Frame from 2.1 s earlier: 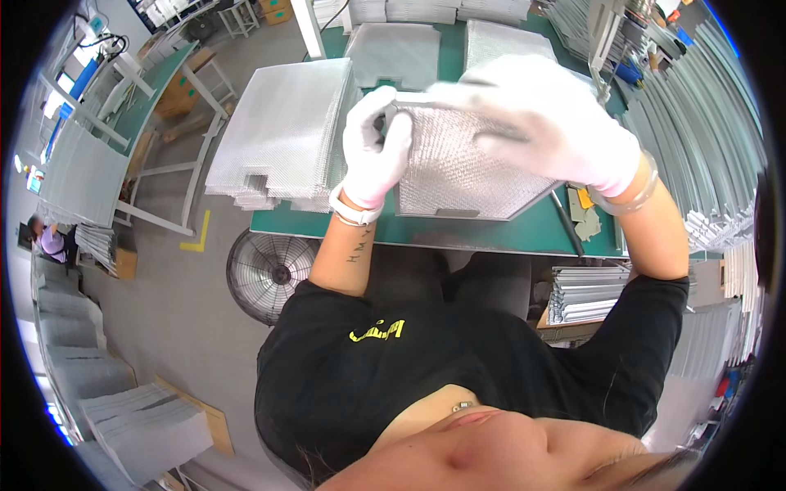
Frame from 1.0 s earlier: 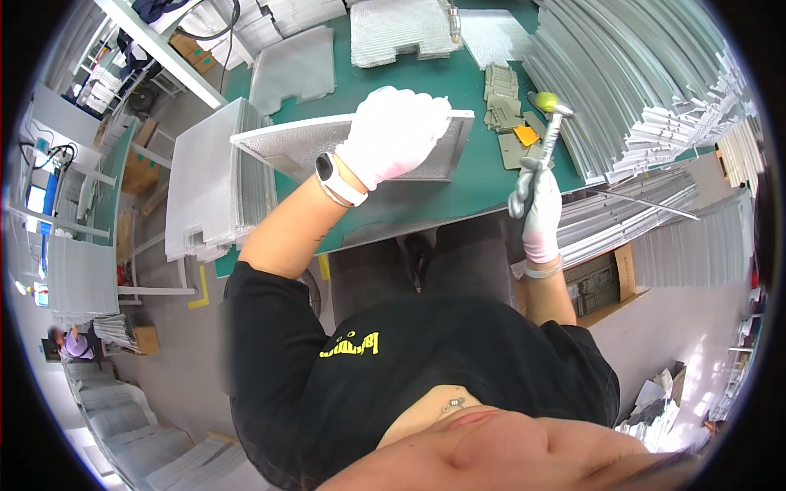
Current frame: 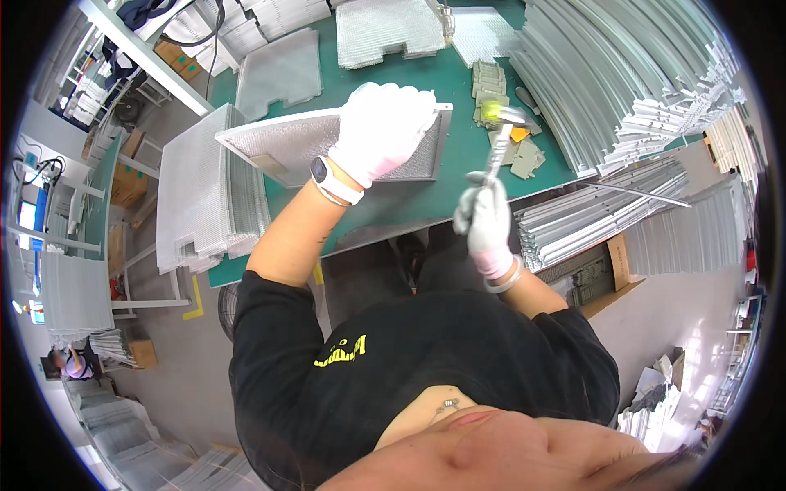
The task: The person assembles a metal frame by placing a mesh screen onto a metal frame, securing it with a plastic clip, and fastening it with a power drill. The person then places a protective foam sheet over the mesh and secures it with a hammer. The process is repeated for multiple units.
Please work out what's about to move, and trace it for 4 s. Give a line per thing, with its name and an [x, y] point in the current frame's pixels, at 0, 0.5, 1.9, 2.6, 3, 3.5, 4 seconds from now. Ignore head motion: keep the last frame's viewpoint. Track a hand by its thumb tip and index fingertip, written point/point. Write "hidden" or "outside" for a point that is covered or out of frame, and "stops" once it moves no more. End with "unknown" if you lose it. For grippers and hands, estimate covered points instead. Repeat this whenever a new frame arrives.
metal-framed mesh filter: [334, 144] [337, 147] [336, 143] [336, 145] [320, 151] [323, 137] [323, 177]
black-handled mallet: [496, 160] [627, 89] [464, 165] stops
hanging power drill with grey riveter: hidden hidden [410, 32] [375, 42] [363, 61] [526, 94] [417, 45]
left hand: [426, 115]/[424, 101] [453, 116]/[433, 108] [454, 107]/[440, 111] [456, 115]/[454, 104] [461, 121]/[456, 110] [453, 132]/[441, 123] [437, 214]/[424, 211]
right hand: [482, 187]/[468, 177] [580, 138]/[578, 80] outside outside outside outside outside

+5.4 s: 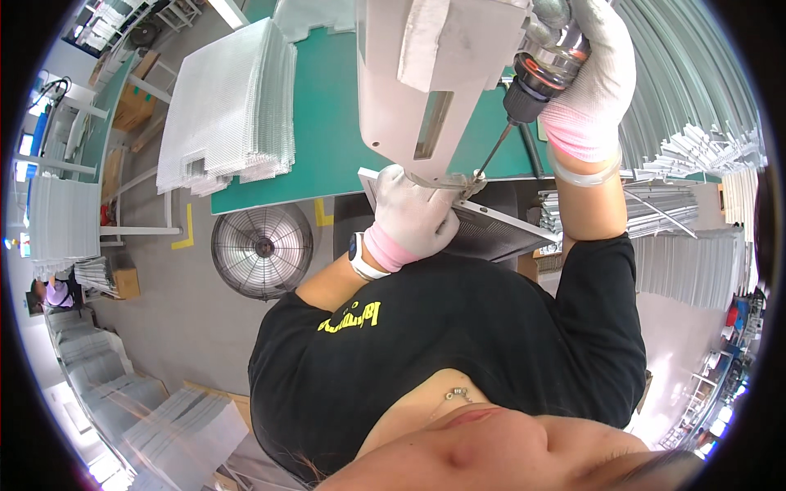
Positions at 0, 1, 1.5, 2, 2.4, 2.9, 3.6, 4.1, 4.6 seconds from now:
metal-framed mesh filter: [467, 227] [489, 230] [477, 224] [458, 180] [583, 65] hidden hidden hidden hidden
hanging power drill with grey riveter: [461, 74] [488, 93] [472, 71] outside hidden hidden hidden hidden hidden
notched mesh sheet: [215, 104] [215, 104] [215, 104] [215, 104] [215, 104] [215, 104] [215, 96] [153, 87] [404, 125]
left hand: [446, 206]/[464, 182] [476, 222]/[483, 195] [471, 209]/[471, 182] [478, 138]/[462, 108] [318, 103]/[283, 47] [252, 158]/[213, 143] [238, 152]/[199, 137] [165, 153]/[147, 125] [425, 215]/[414, 184]
right hand: outside [534, 105]/[504, 27] [550, 38]/outside unknown

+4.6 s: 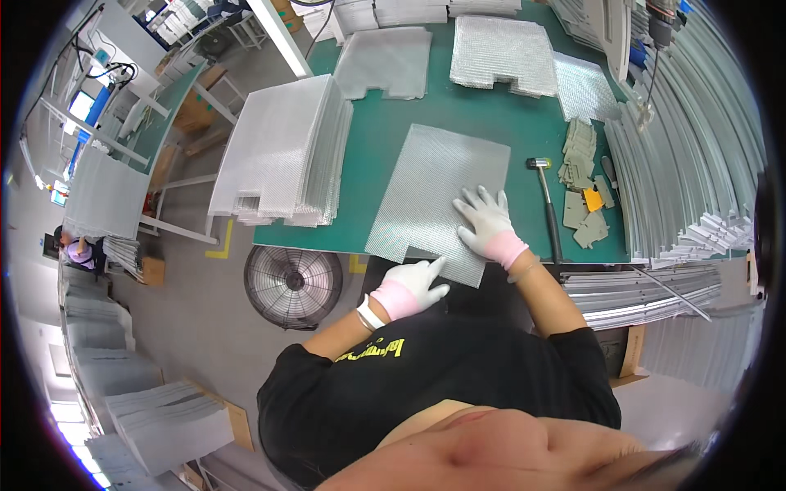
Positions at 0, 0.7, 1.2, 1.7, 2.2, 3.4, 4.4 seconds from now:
notched mesh sheet: [440, 200] [430, 178] [430, 178] [430, 178] hidden hidden hidden
fine notched mesh sheet: [383, 61] [379, 60] [368, 48] [409, 126] [426, 172] [431, 175] [439, 177]
right hand: [464, 228]/[459, 199] [412, 90]/[424, 79] [403, 35]/[402, 13] [507, 164]/[522, 133] [482, 230]/[489, 203] [478, 233]/[485, 210] [532, 75]/[546, 72]

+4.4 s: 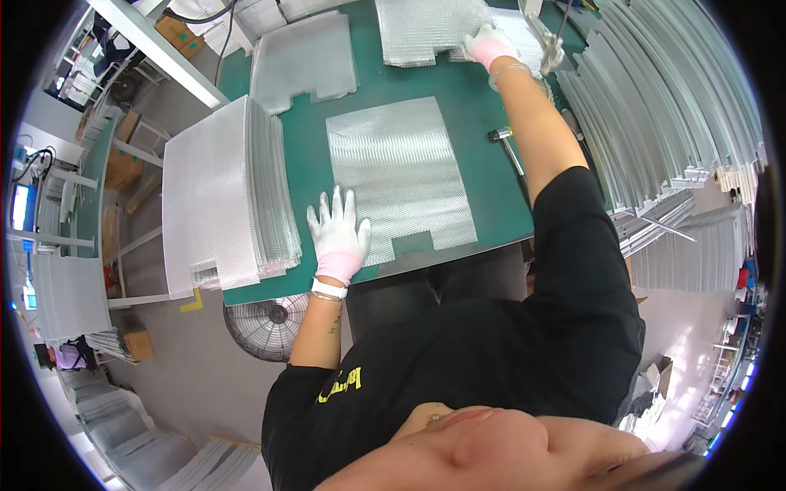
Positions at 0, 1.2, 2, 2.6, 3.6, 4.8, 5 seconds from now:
corrugated notched mesh sheet: [432, 27] [431, 17] [429, 8] outside [398, 179] stops
left hand: [364, 221]/[347, 191] [366, 220]/[348, 190] [372, 218]/[348, 187] [374, 203]/[348, 186] [367, 223]/[343, 199] [368, 227]/[354, 197] [369, 229]/[355, 199]
right hand: [471, 39]/[485, 32] [467, 30]/[479, 20] [457, 16]/outside [484, 2]/outside [451, 203]/[458, 166] [351, 88]/[354, 81] [335, 80]/[346, 72]

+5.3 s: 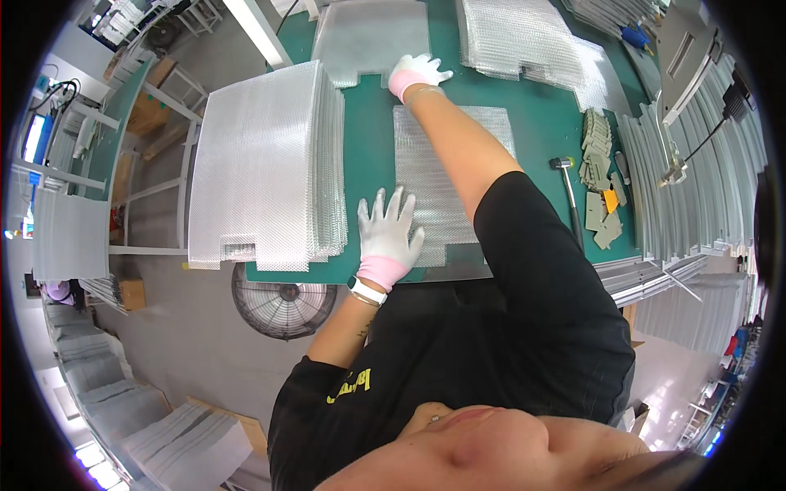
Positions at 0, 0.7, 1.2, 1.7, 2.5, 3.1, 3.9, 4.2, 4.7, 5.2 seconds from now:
fine notched mesh sheet: [371, 41] [368, 26] [389, 23] [397, 5] [502, 182] [463, 193] [459, 187] [457, 190] [459, 184] [459, 184]
shiny notched mesh sheet: [598, 76] [598, 76] [598, 76] [598, 76] [598, 76] [598, 76] [598, 76] [598, 76] [598, 76] [576, 65]
left hand: [418, 229]/[409, 195] [420, 226]/[410, 192] [419, 224]/[409, 192] [417, 224]/[406, 188] [374, 217]/[386, 187] [420, 227]/[388, 189] [415, 231]/[383, 194] [412, 233]/[385, 195] [408, 238]/[402, 201] [406, 238]/[399, 202]
right hand: [401, 74]/[413, 63] [382, 14]/outside [458, 8]/outside outside [570, 206]/[577, 165] [516, 240]/[517, 214] [509, 243]/[510, 219] [520, 232]/[519, 213] [567, 95]/[585, 94] [572, 78]/[581, 80]

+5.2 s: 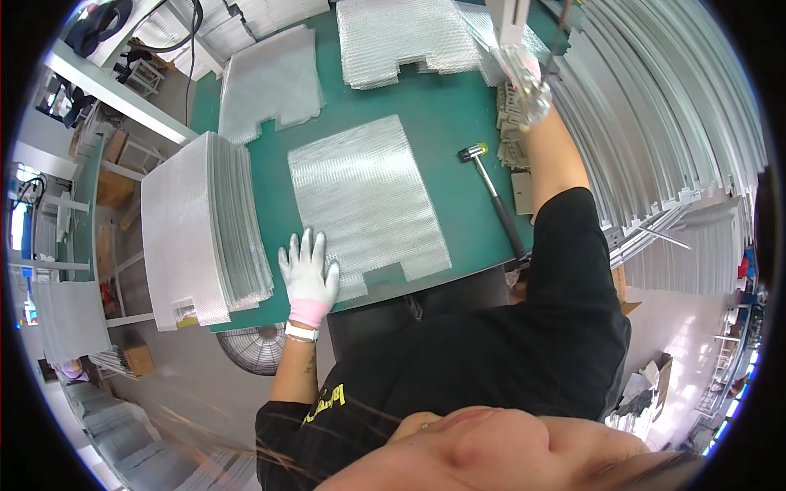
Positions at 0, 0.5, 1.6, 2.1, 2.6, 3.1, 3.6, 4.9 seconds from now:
shiny notched mesh sheet: [485, 39] [513, 42] [482, 54] [308, 267] [337, 242] [344, 232] [366, 247] [372, 261]
grey plastic clip: hidden hidden hidden hidden hidden [529, 200] [531, 189] [409, 306]
left hand: [335, 265]/[321, 233] [337, 261]/[322, 229] [338, 254]/[320, 219] [334, 273]/[319, 240] [353, 260]/[319, 231] [354, 261]/[320, 231] [361, 282]/[341, 245] [378, 304]/[387, 302]
right hand: [498, 53]/[511, 52] [504, 41]/[523, 48] [491, 52]/[529, 33] [439, 255]/[469, 203] [428, 245]/[443, 200] [427, 247]/[437, 213] [527, 199]/[547, 174] [415, 304]/[411, 301]

